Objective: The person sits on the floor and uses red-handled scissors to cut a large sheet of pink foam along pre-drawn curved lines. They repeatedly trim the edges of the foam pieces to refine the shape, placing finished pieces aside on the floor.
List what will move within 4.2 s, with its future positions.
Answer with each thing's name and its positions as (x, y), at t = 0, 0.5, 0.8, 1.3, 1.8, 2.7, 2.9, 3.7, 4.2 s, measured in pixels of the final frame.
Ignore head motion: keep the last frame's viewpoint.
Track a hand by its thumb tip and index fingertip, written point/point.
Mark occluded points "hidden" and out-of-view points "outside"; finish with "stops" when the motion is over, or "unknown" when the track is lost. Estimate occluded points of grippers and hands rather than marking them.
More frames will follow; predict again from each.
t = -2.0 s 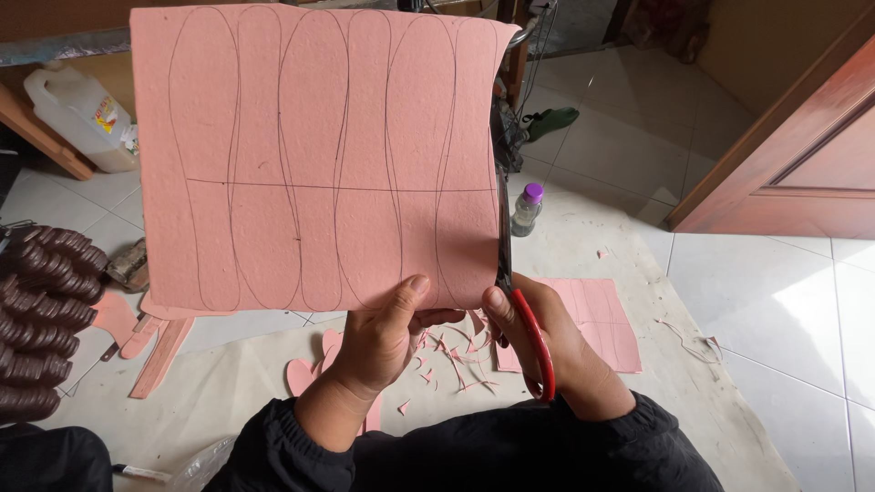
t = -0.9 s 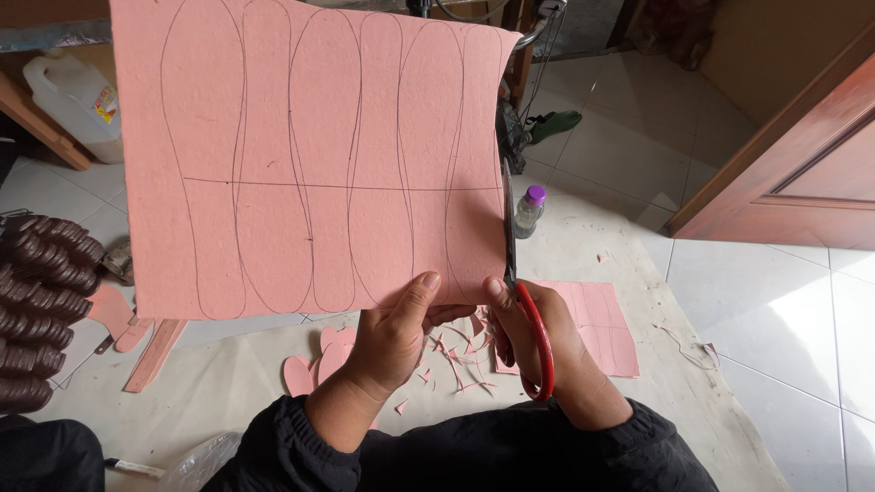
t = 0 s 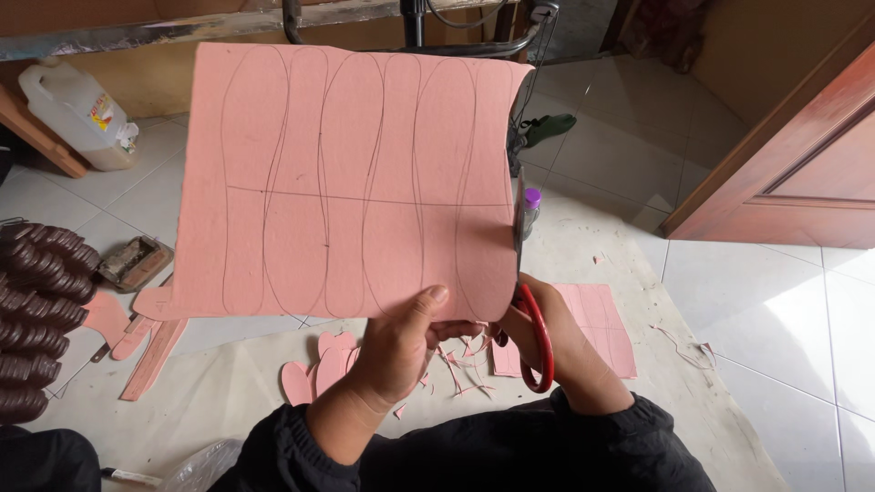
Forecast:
large pink foam sheet with drawn outlines: (351, 184) (348, 186) (342, 189) (335, 186) (348, 208) (353, 218) (354, 218) (372, 230) (372, 234)
red-handled scissors: (521, 283) (525, 276) (522, 274) (526, 273) (540, 280) stops
left hand: (433, 288)/(471, 292) (442, 290)/(472, 304) (441, 292)/(469, 306) (416, 298)/(435, 287) (413, 311)/(432, 316) (410, 309)/(433, 312) (409, 309)/(434, 312) (423, 310)/(453, 330) (423, 311)/(452, 324)
right hand: (488, 302)/(490, 311) (506, 293)/(506, 313) (503, 292)/(502, 313) (512, 298)/(515, 313) (517, 287)/(510, 292) (505, 279)/(500, 301) (500, 284)/(502, 304) (506, 283)/(505, 291) (499, 292)/(500, 303)

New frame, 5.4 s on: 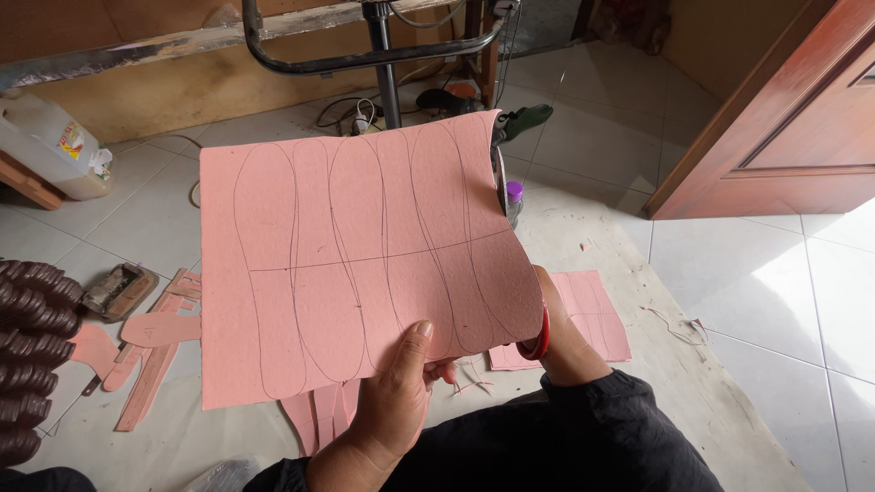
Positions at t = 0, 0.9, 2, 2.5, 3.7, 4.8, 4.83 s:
large pink foam sheet with drawn outlines: (362, 256) (343, 205) (436, 345) (418, 358) (393, 319) (414, 342) (417, 341)
red-handled scissors: (529, 267) (578, 233) (528, 258) (480, 279) (479, 290) (497, 273) (502, 270)
left hand: (420, 325)/(457, 338) (357, 296)/(372, 313) (469, 245)/(447, 243) (419, 237)/(422, 239) (417, 241)/(412, 240) (390, 224)/(393, 231) (385, 221)/(391, 230)
right hand: (502, 283)/(497, 293) (563, 235)/(535, 241) (493, 290)/(499, 285) (468, 311)/(464, 294) (450, 334)/(476, 273) (489, 290)/(486, 289) (492, 286)/(489, 287)

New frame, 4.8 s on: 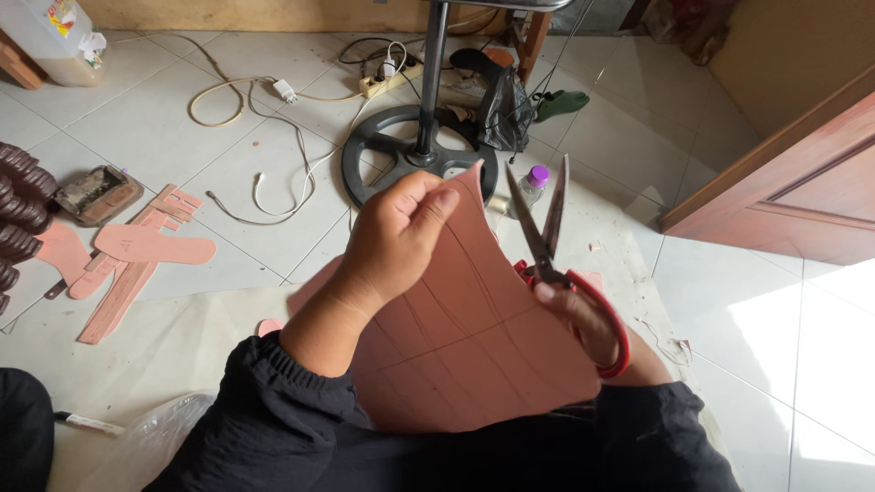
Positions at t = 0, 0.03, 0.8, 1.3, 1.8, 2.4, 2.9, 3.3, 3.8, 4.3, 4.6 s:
large pink foam sheet with drawn outlines: (454, 335) (457, 334) (471, 346) (459, 345) (441, 338) (427, 348) (423, 351) (441, 337) (440, 340) (438, 343) (433, 336)
red-handled scissors: (547, 269) (551, 267) (552, 276) (542, 281) (549, 292) (525, 290) (513, 288) (539, 268) (519, 282) (522, 286) (535, 275)
left hand: (452, 194)/(449, 203) (447, 190)/(448, 201) (469, 204)/(454, 223) (474, 209)/(466, 212) (472, 219)/(466, 214) (478, 209)/(465, 219) (470, 207)/(455, 219) (442, 179)/(439, 192) (455, 190)/(444, 203) (461, 196)/(449, 205) (454, 204)/(453, 195)
right hand: (538, 288)/(526, 283) (540, 284)/(529, 280) (566, 307)/(554, 279) (535, 316)/(522, 279) (551, 338)/(528, 285) (503, 315)/(509, 300) (503, 299)/(497, 309) (536, 285)/(511, 289) (501, 308)/(487, 303) (502, 313)/(496, 306) (529, 295)/(525, 281)

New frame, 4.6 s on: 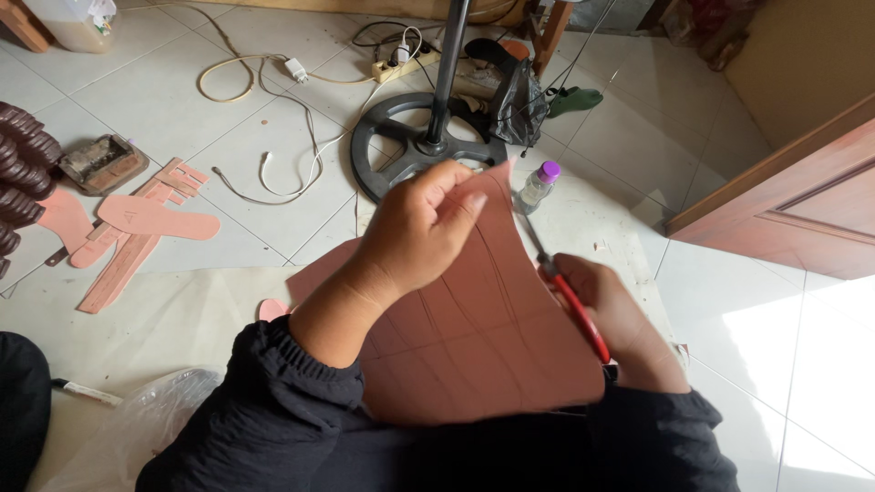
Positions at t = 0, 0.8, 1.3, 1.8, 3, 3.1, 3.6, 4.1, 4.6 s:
large pink foam sheet with drawn outlines: (451, 325) (535, 73) (588, 110) (438, 63) (415, 89) (417, 90) (428, 93) (464, 76) (506, 83)
red-handled scissors: (551, 271) (589, 230) (698, 243) (540, 265) (532, 272) (534, 273) (539, 274) (544, 278) (532, 284)
left hand: (480, 195)/(478, 186) (435, 167)/(430, 127) (490, 250)/(501, 237) (469, 203)/(470, 184) (483, 228)/(480, 206) (484, 227)/(483, 206) (486, 226)/(486, 210) (489, 219)/(494, 202) (475, 230)/(475, 201)
right hand: (544, 290)/(539, 276) (565, 231)/(558, 237) (628, 230)/(650, 242) (509, 281)/(507, 285) (505, 280)/(504, 292) (506, 280)/(507, 295) (512, 281)/(521, 308) (515, 288)/(533, 313) (510, 302)/(531, 320)

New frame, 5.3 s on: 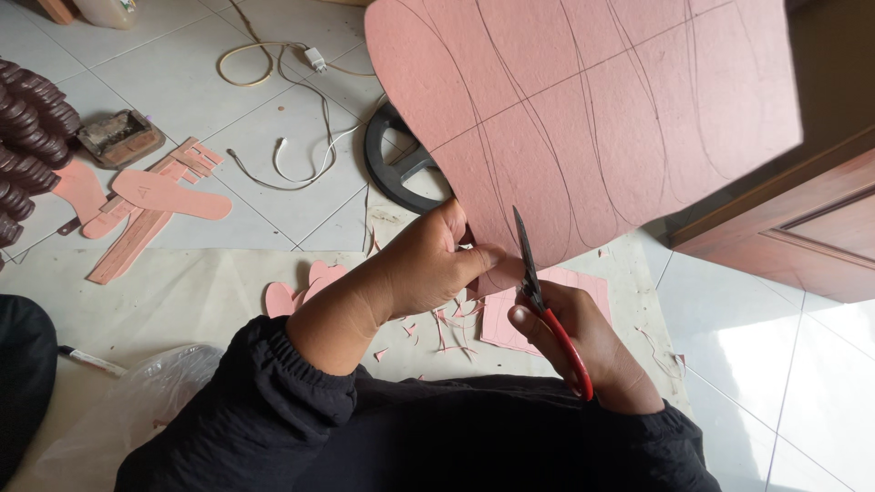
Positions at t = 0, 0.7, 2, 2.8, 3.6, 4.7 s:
large pink foam sheet with drawn outlines: (581, 109) (579, 108) (589, 129) (577, 126) (597, 144) (587, 152)
left hand: (493, 252)/(494, 230) (493, 250)/(490, 231) (476, 215)/(479, 209) (473, 217)/(465, 218) (490, 231)/(486, 232) (482, 233)/(490, 231)
right hand: (512, 307)/(524, 323) (507, 302)/(529, 332) (512, 330)/(515, 344) (513, 324)/(526, 342) (514, 326)/(523, 340) (509, 330)/(518, 352)

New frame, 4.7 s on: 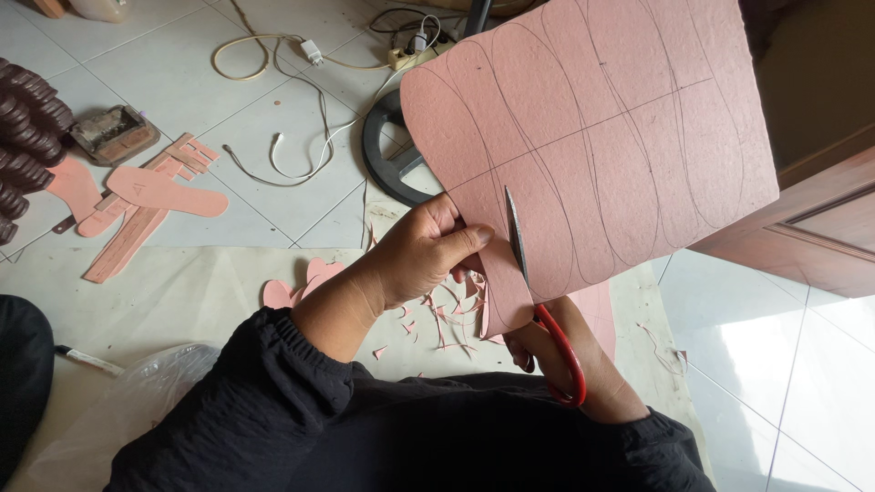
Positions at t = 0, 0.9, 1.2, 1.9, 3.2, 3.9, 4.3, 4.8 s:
large pink foam sheet with drawn outlines: (591, 150) (585, 136) (603, 142) (562, 111) (593, 149) (588, 147) (604, 147) (596, 140)
red-handled scissors: (535, 302) (543, 297) (550, 307) (537, 302) (552, 303) (552, 297) (544, 300) (542, 297)
left hand: (485, 232)/(492, 229) (478, 218)/(486, 222) (474, 213)/(487, 219) (443, 184)/(458, 181) (490, 232)/(506, 232) (488, 232)/(502, 239) (479, 217)/(491, 236) (475, 215)/(488, 228)
right hand: (512, 329)/(521, 350) (518, 318)/(520, 325) (522, 346)/(517, 351) (512, 342)/(511, 345) (519, 210)/(502, 209) (522, 193)/(500, 197) (518, 189)/(496, 197) (519, 192)/(496, 203)

